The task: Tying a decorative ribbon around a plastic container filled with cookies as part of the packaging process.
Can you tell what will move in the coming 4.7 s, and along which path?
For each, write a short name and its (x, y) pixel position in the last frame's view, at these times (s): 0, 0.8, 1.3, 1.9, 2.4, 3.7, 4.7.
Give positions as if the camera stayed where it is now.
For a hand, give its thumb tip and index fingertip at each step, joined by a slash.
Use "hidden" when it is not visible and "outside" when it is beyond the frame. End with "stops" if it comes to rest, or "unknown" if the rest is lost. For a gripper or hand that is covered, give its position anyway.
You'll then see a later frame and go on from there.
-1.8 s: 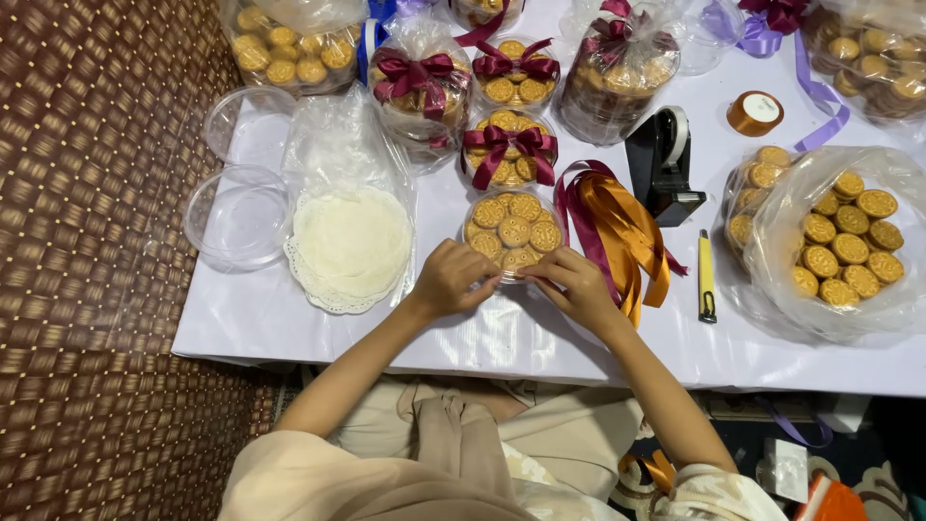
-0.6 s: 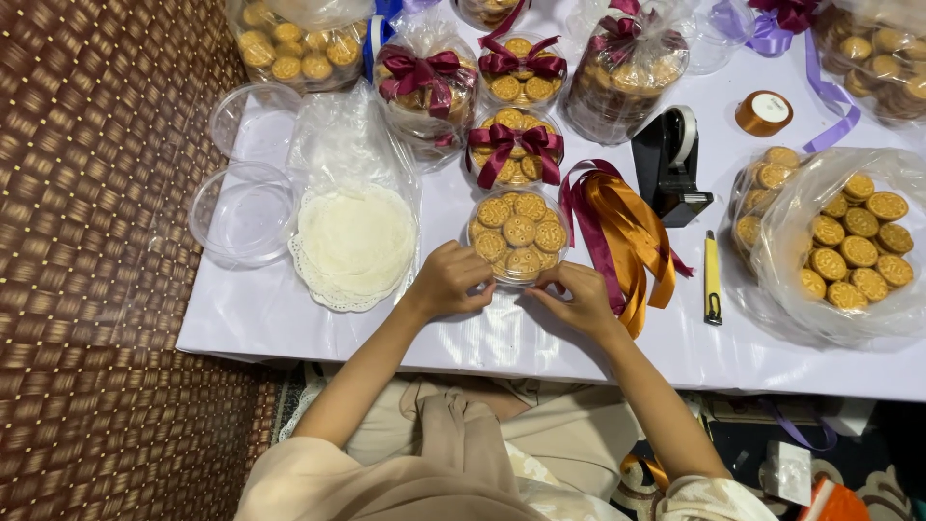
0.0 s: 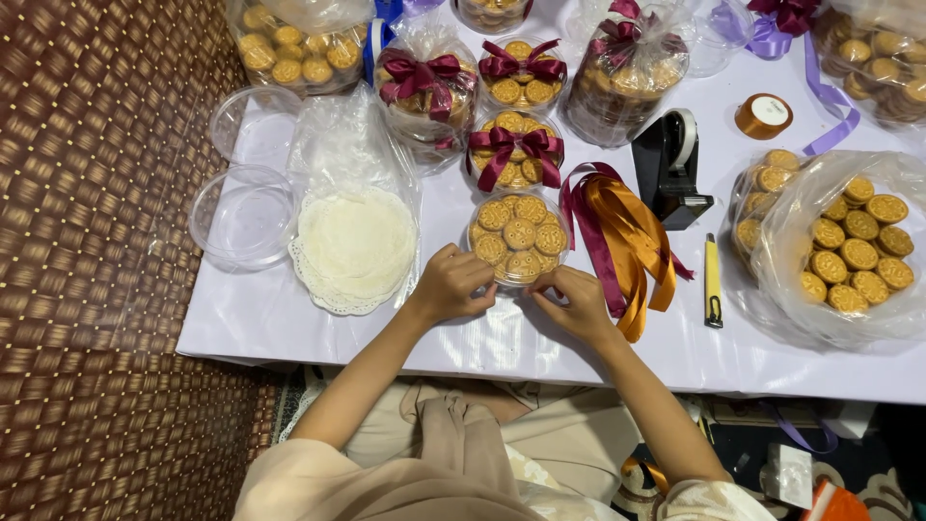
round clear plastic container of cookies: (517, 239) (518, 240) (518, 239) (517, 239) (518, 240) (506, 264) (515, 243)
left hand: (496, 278)/(483, 285) (489, 275)/(485, 281) (518, 288)/(524, 248) (517, 287)/(523, 251) (510, 291)/(517, 253) (464, 257)/(481, 238) (489, 257)/(500, 225)
right hand: (528, 290)/(532, 287) (529, 288)/(532, 288) (529, 286)/(531, 285) (537, 285)/(544, 279) (534, 283)/(544, 268) (536, 311)/(506, 292) (503, 303)/(493, 260)

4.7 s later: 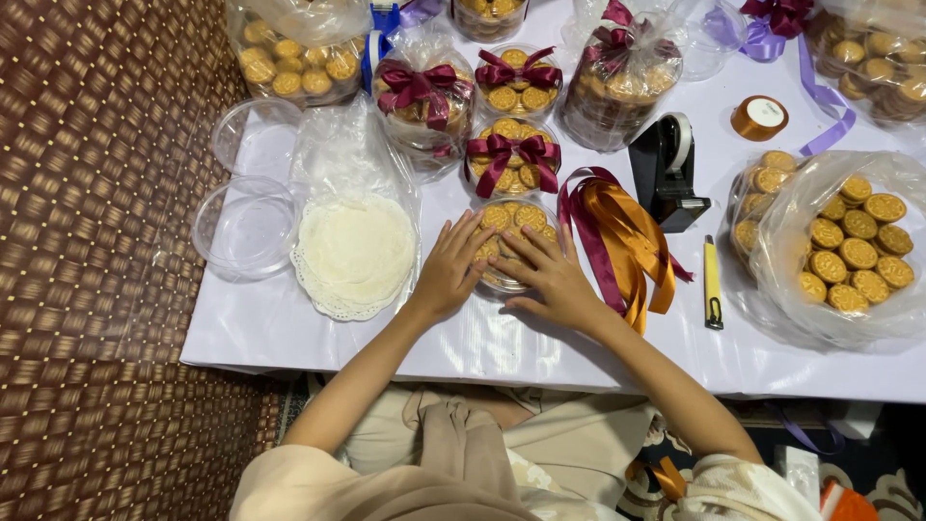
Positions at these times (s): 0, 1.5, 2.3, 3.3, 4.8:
left hand: (487, 259)/(497, 227) (489, 257)/(497, 225) (489, 260)/(496, 225) (462, 242)/(466, 213) (505, 299)/(497, 293)
right hand: (501, 305)/(491, 262) (686, 181)/(688, 186) (684, 214)/(687, 224) (688, 218)/(690, 231) (506, 296)/(508, 290)

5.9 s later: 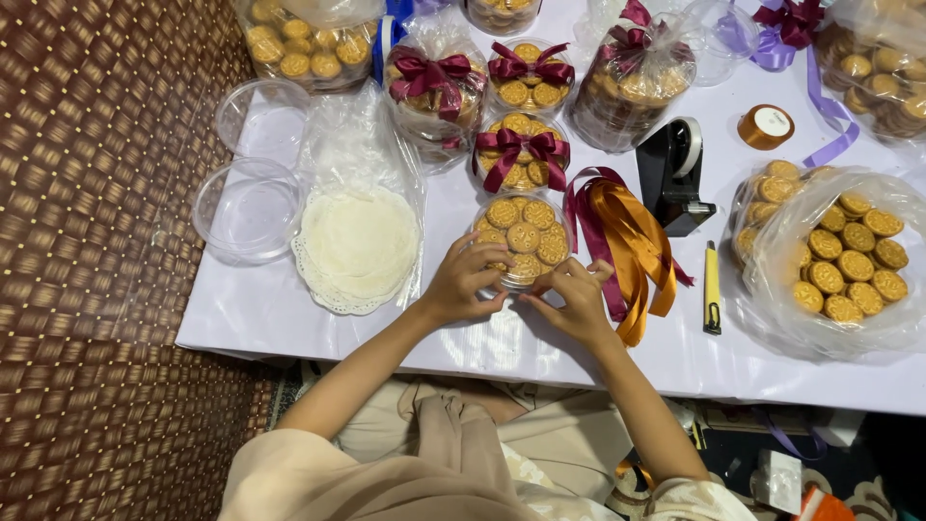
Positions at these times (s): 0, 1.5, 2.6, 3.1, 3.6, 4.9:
left hand: (507, 290)/(497, 289) (506, 284)/(494, 287) (514, 290)/(517, 251) (500, 304)/(492, 215) (485, 254)/(485, 232) (496, 274)/(494, 214)
right hand: (520, 295)/(533, 290) (522, 287)/(532, 290) (547, 283)/(574, 280) (573, 259)/(566, 236) (541, 310)/(539, 259) (514, 299)/(510, 263)

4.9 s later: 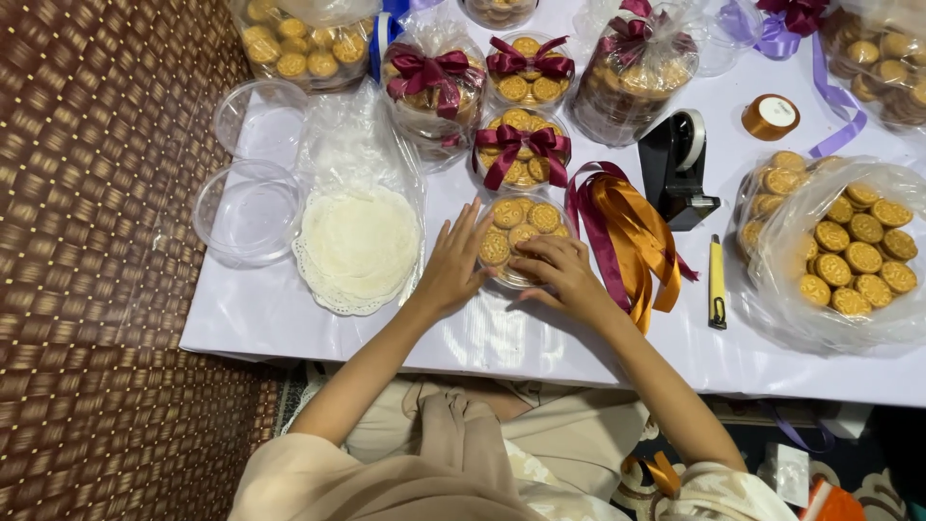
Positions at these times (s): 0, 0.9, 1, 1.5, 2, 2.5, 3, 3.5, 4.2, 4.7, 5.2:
left hand: (496, 272)/(493, 211) (515, 291)/(509, 227) (514, 291)/(509, 228) (516, 289)/(509, 226) (516, 290)/(509, 227) (516, 289)/(509, 226) (511, 288)/(492, 210) (486, 277)/(463, 197) (482, 271)/(465, 258) (497, 290)/(476, 282) (505, 308)/(484, 282)
right hand: (515, 296)/(511, 261) (682, 180)/(681, 188) (694, 173)/(692, 180) (699, 187)/(701, 196) (694, 219)/(692, 230) (694, 230)/(701, 242) (609, 235)/(614, 240) (552, 263)/(552, 247) (554, 261)/(553, 246) (559, 270)/(557, 260) (515, 299)/(522, 297)

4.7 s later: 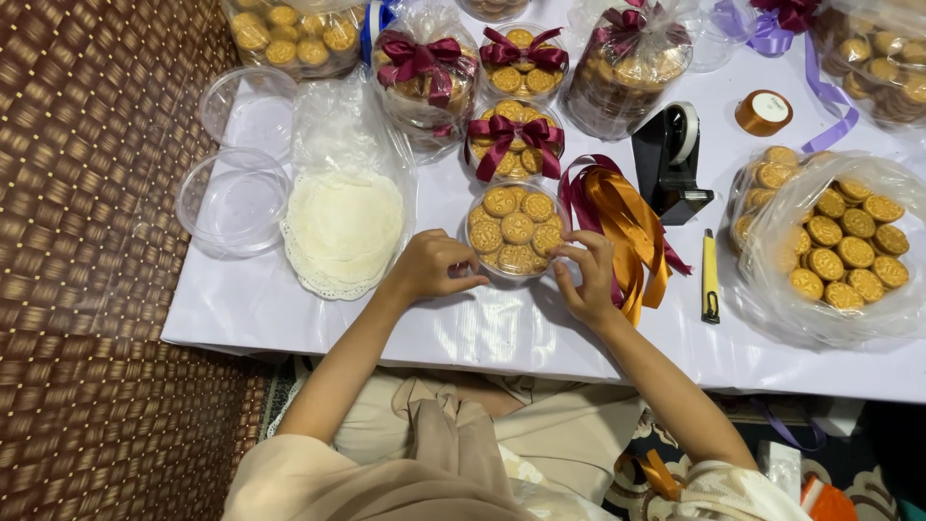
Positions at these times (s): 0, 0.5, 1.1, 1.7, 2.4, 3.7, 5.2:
left hand: (491, 279)/(470, 272) (499, 298)/(478, 272) (497, 288)/(487, 280) (485, 269)/(473, 273) (484, 266)/(471, 273) (485, 267)/(473, 269) (483, 264)/(489, 213)
right hand: (554, 261)/(552, 250) (509, 289)/(516, 287) (517, 279)/(511, 277) (512, 285)/(516, 279) (511, 283)/(519, 285) (516, 285)/(516, 290) (529, 287)/(546, 222)

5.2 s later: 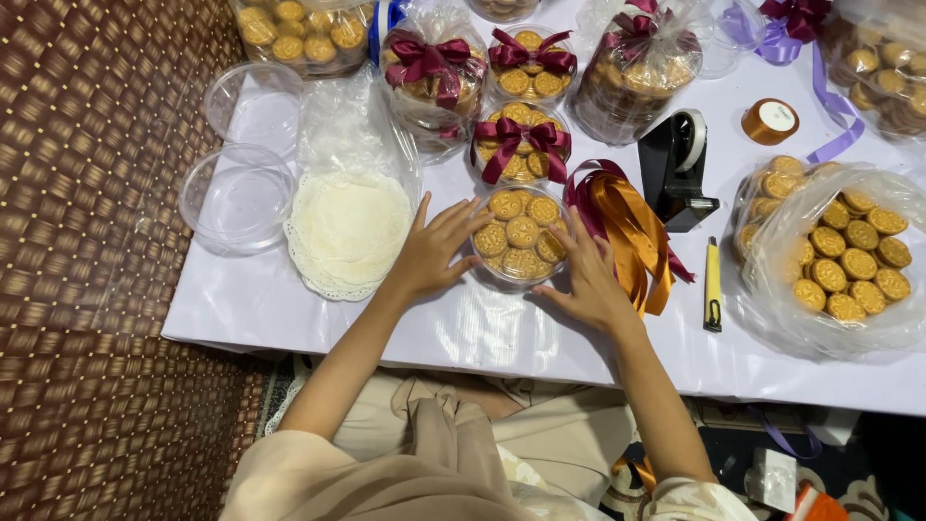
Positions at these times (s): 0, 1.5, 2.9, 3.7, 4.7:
round clear plastic container of cookies: (519, 234) (506, 251) (526, 238) stops
left hand: (486, 266)/(493, 215) (488, 259)/(473, 239) (501, 277)/(503, 218) (501, 276)/(503, 219) (502, 291)/(512, 245)
right hand: (531, 289)/(549, 225) (529, 297)/(527, 251) (691, 176)/(697, 184) (693, 216)/(699, 226) (525, 289)/(532, 282)

